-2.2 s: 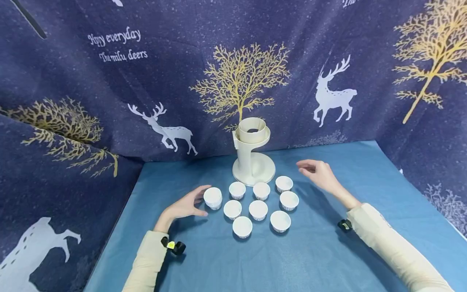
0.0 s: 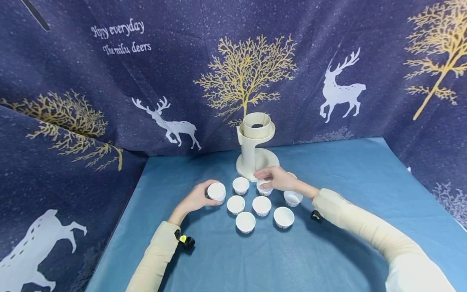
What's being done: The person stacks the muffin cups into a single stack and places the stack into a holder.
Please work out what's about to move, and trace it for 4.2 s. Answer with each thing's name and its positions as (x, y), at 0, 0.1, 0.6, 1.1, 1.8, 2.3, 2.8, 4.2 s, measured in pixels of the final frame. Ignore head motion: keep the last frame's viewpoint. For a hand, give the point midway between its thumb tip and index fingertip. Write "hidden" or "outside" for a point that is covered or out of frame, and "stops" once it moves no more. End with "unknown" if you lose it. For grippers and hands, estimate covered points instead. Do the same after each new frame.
white paper muffin cup: (241, 186) (241, 186) (241, 186) (241, 186) (239, 185) (238, 186) (238, 183) (234, 177)
right hand: (256, 182) (255, 182) (247, 180) (244, 181) (239, 185) (237, 186) (237, 182) (233, 177)

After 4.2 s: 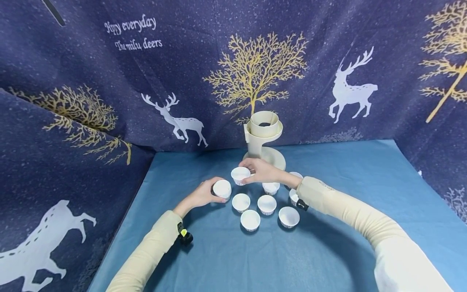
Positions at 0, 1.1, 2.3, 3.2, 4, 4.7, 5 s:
white paper muffin cup: (241, 175) (229, 180) (219, 184) (221, 187) stops
right hand: (239, 176) (228, 181) (218, 185) (220, 189) (221, 185) (227, 179) (229, 183)

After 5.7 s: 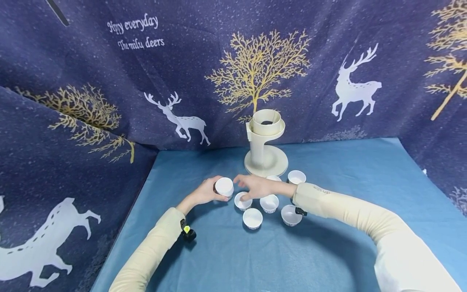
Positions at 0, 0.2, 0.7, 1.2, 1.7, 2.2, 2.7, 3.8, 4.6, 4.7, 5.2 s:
white paper muffin cup: (243, 201) (243, 201) (243, 201) (243, 200) (242, 200) (243, 201) (242, 197) (239, 195) (234, 189) (234, 188) (232, 185)
right hand: (236, 191) (237, 192) (239, 197) (241, 200) (241, 200) (242, 201) (240, 198) (237, 198) (233, 190) (232, 188) (230, 186)

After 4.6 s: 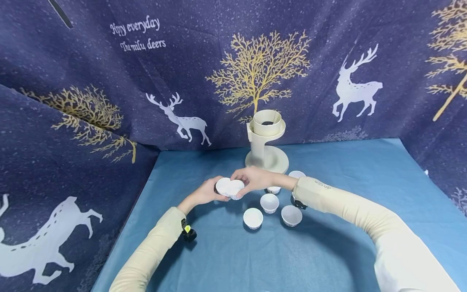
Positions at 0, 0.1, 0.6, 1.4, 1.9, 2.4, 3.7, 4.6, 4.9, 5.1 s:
white paper muffin cup: (235, 189) (234, 188) (232, 185) (227, 180) (223, 181) (224, 183) stops
right hand: (233, 190) (232, 188) (230, 185) (225, 180) (220, 182) (221, 185) (222, 187) (226, 181) (230, 185) (233, 188)

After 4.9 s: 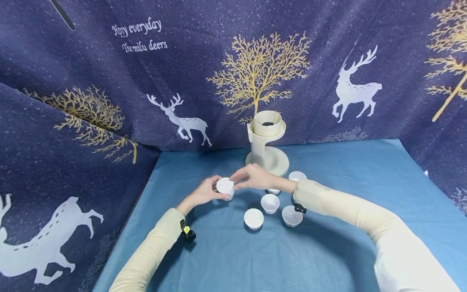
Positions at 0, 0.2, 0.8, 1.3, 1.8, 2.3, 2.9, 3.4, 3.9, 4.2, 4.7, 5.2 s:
white paper muffin cup: (254, 219) (254, 219) (254, 219) (254, 219) (254, 219) (254, 219) (251, 215) (247, 209) (247, 203) (245, 199) (244, 196) (242, 191)
right hand: (231, 185) (233, 189) (241, 201) (246, 212) (247, 217) (251, 222) (248, 218) (244, 211) (243, 205) (241, 201) (239, 197) (238, 194)

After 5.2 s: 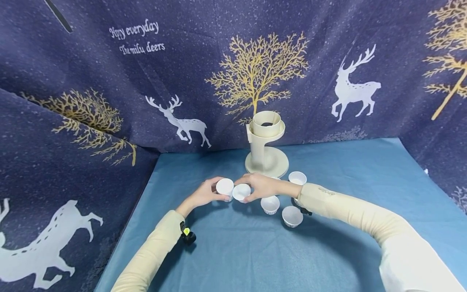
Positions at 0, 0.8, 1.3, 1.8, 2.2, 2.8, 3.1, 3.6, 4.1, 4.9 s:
white paper muffin cup: (242, 192) (239, 189) (234, 187) (228, 184) (224, 183) stops
right hand: (237, 195) (234, 192) (230, 189) (224, 184) (219, 183) (221, 188) (220, 189) (221, 186) (228, 177) (247, 181)

